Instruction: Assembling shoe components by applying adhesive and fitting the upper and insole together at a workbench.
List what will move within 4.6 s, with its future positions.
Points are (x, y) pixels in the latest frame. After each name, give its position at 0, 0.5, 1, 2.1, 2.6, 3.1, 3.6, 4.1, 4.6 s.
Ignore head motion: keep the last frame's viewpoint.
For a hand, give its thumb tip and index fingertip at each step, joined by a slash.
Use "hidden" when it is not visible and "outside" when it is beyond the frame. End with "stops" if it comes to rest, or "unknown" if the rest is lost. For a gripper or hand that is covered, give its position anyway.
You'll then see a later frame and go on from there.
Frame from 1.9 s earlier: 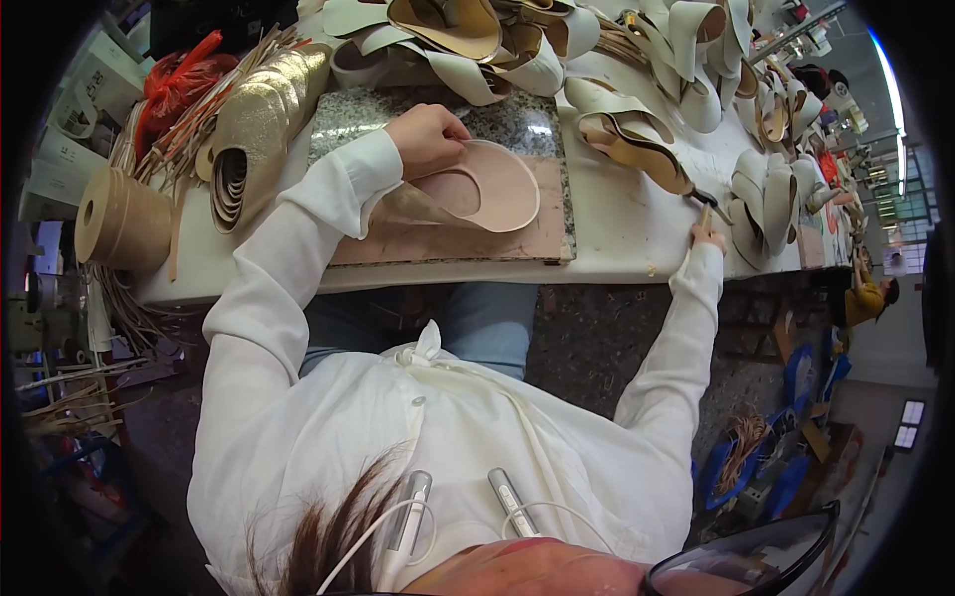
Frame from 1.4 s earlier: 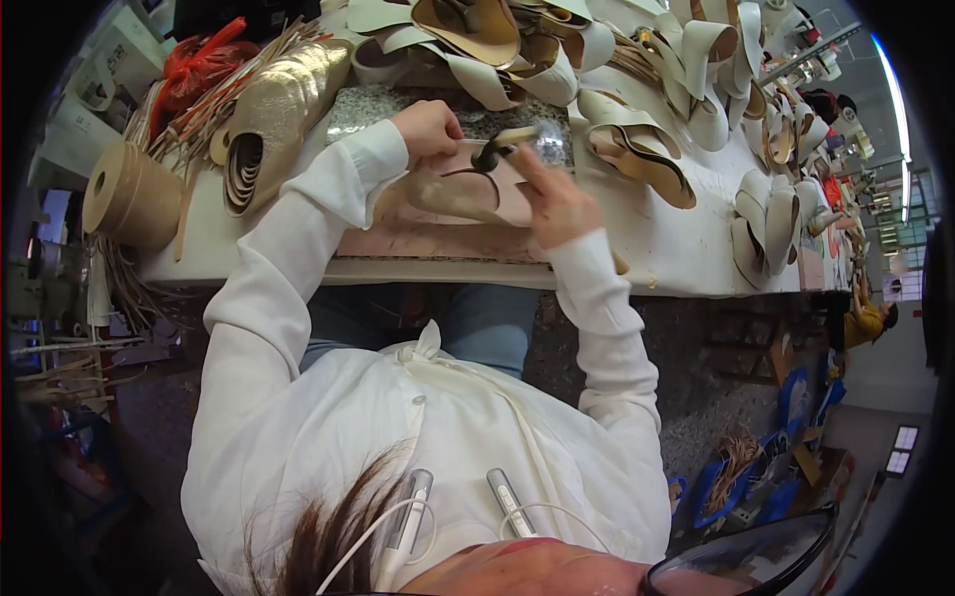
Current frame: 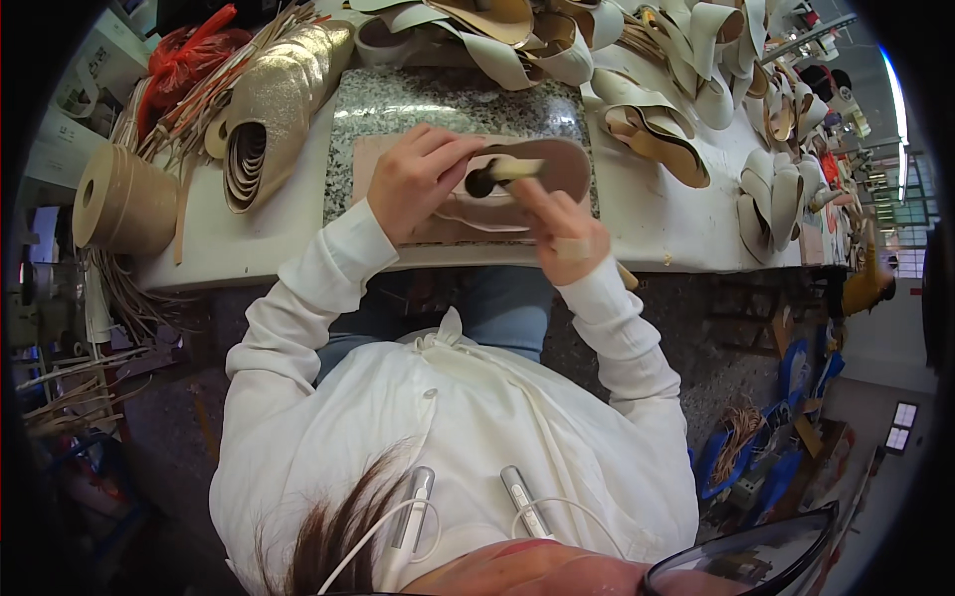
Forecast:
wooden-handled hammer: (519, 186) (451, 177) (393, 191) (541, 208) (699, 249) (707, 196) (694, 209) stops
gold shoe upper with pink lining: (507, 186) (463, 158) (363, 178) (179, 253) (284, 99) (294, 78) (284, 88) stops
white shoe upper with tan inside: (657, 142) (657, 142) (657, 142) (657, 142) (657, 142) (657, 142) (670, 110) (661, 91) (758, 269)
left hand: (463, 160)/(479, 145) (390, 198)/(386, 178) (365, 231)/(357, 208) (134, 313)/(150, 273) (266, 182)/(230, 154) (277, 137)/(231, 120) (479, 177)/(480, 138) (598, 122)/(610, 110) (591, 114)/(590, 101)
right hand: (538, 222)/(520, 178) (489, 208)/(456, 167) (456, 223)/(416, 187) (555, 254)/(561, 203) (684, 269)/(705, 250) (695, 194)/(715, 196) (646, 178)/(630, 175) (613, 107)/(626, 110) (785, 288)/(789, 268)

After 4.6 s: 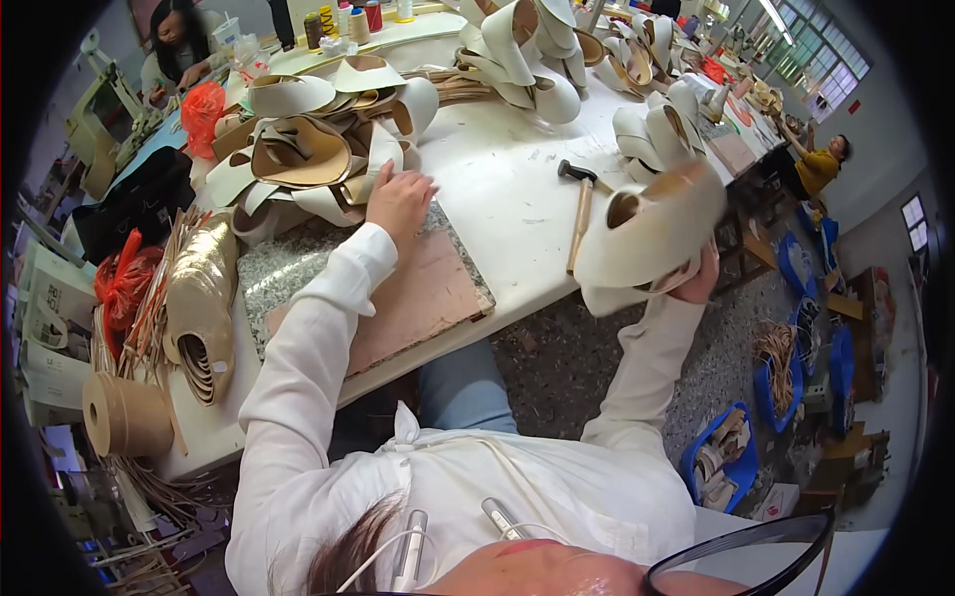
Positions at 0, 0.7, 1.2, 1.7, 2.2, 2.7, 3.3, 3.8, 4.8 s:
gold shoe upper with white and tan backing: hidden (322, 333) (334, 363) (334, 345) (335, 347) (375, 308) (333, 292) (292, 272) (360, 274)
white shoe upper with tan inside: (652, 231) (610, 153) (512, 206) stops
white shoe upper with tan inside: hidden (391, 321) (387, 321) (496, 66) (375, 145) stops
left hand: (435, 192)/(430, 180) (258, 332)/(275, 317) (277, 355)/(287, 327) (249, 329)/(273, 323) (290, 324)/(281, 311) (310, 289)/(314, 289) (303, 326)/(313, 306) (276, 304)/(276, 283) (351, 341)/(346, 336)
right hand: (690, 229)/(684, 207) (660, 131)/(642, 127) (396, 335)/(393, 325) (510, 67)/(506, 57) (320, 350)/(312, 325) (327, 316)/(326, 303) (366, 261)/(351, 263) (320, 229)/(296, 237) (386, 325)/(385, 317)

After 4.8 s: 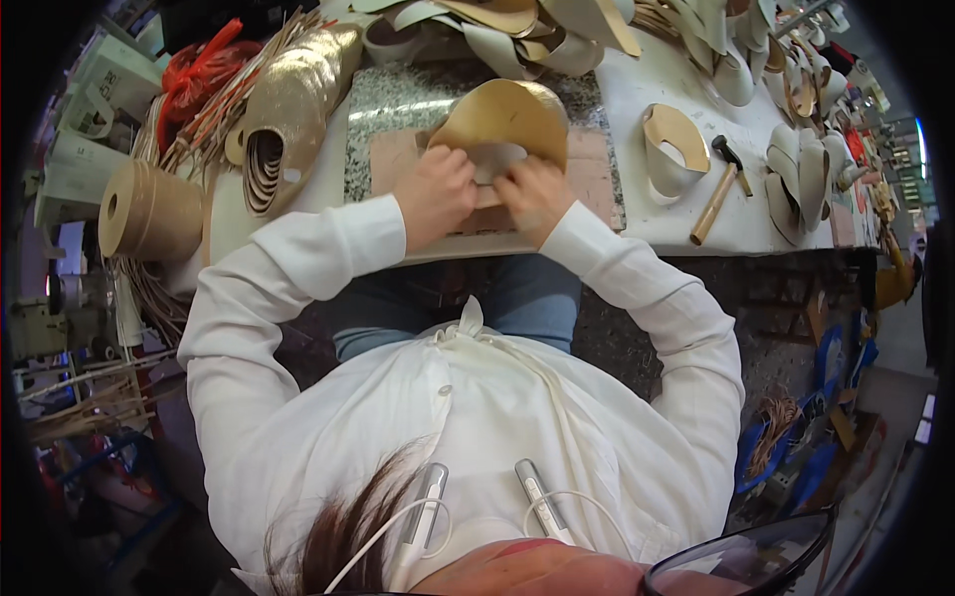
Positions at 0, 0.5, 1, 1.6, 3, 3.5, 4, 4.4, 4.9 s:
gold shoe upper with white and tan backing: (500, 134) (494, 126) (493, 119) (481, 128) (474, 104) (458, 112) (445, 113) (436, 108) (419, 106)
left hand: (460, 200)/(456, 192) (466, 178)/(452, 168) (473, 184)/(458, 168) (479, 178)/(473, 174) (457, 166)/(451, 162) (437, 161)/(428, 155) (423, 157)/(415, 148) (425, 162)/(421, 150) (408, 160)/(402, 152)
right hand: (504, 198)/(505, 190) (485, 179)/(494, 167) (487, 179)/(492, 165) (509, 197)/(500, 181) (506, 190)/(495, 180) (500, 196)/(490, 190) (480, 192)/(457, 168) (478, 188)/(452, 169) (454, 189)/(439, 162)

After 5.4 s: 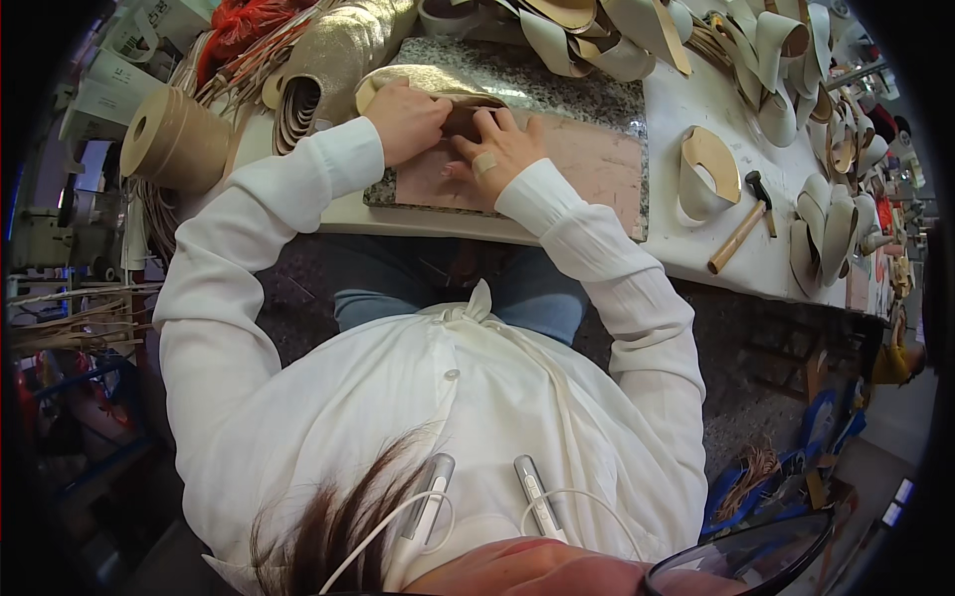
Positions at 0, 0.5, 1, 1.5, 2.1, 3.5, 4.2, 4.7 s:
gold shoe upper with white and tan backing: (436, 89) (419, 97) (427, 101) (453, 112) (509, 110) (491, 181) (494, 199) (491, 191)
left hand: (434, 130)/(429, 120) (432, 148)/(434, 128) (339, 114)/(327, 90) (389, 138)/(394, 126) (484, 147)/(475, 140) (470, 164)/(479, 111) (498, 181)/(505, 167) (501, 170)/(489, 164)
right hand: (453, 169)/(460, 135) (438, 167)/(450, 148) (439, 174)/(444, 129) (461, 168)/(466, 148) (546, 101)/(563, 77) (524, 160)/(535, 154) (526, 194)/(532, 167) (524, 185)/(540, 176)

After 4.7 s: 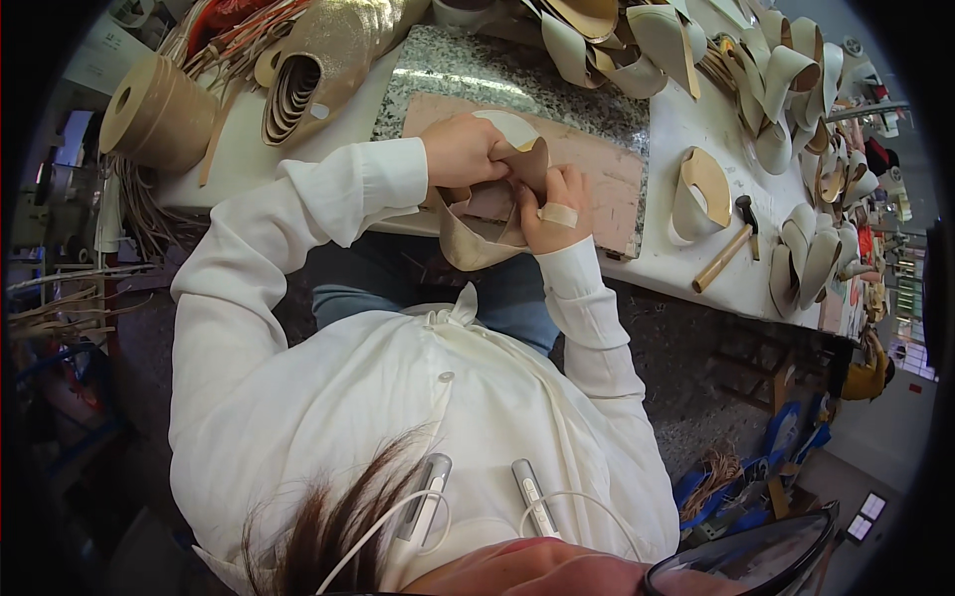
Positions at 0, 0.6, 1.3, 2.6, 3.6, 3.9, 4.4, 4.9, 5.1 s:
gold shoe upper with white and tan backing: (489, 194) (489, 191) (488, 193) (459, 168) (441, 166) (435, 164) (428, 168) (438, 141) (479, 141)
left hand: (502, 173)/(489, 165) (503, 171)/(494, 155) (482, 156)/(472, 140) (459, 140)/(453, 129) (428, 130)/(447, 113) (420, 123)/(444, 104) (413, 118)/(429, 107) (390, 110)/(414, 77) (436, 86)/(457, 73)
right hand: (523, 190)/(541, 183) (528, 231)/(515, 214) (517, 205)/(503, 175) (487, 176)/(479, 145) (459, 169)/(449, 143) (454, 170)/(439, 138) (422, 171)/(409, 139) (450, 136)/(450, 125) (461, 167)/(457, 143)

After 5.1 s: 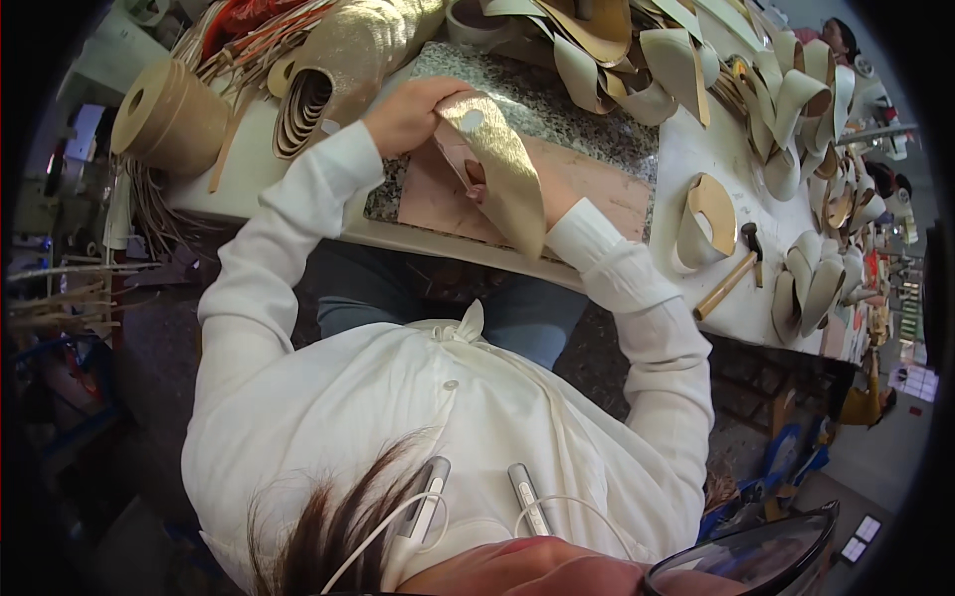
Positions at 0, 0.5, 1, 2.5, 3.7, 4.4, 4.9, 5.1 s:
gold shoe upper with white and tan backing: (489, 164) (482, 157) (536, 148) (475, 184) (503, 181) (515, 160) (532, 175) (536, 180)
left hand: (450, 106)/(471, 93) (457, 100)/(468, 90) (471, 112)/(474, 104) (438, 118)/(450, 102) (509, 142)/(500, 125) (490, 110)/(517, 102) (503, 102)/(515, 95) (503, 109)/(524, 97)
right hand: (470, 189)/(468, 164) (435, 186)/(449, 141) (480, 138)/(487, 110) (409, 313)/(402, 255) (515, 212)/(499, 186) (500, 161)/(500, 138) (499, 197)/(504, 165) (537, 234)/(531, 190)

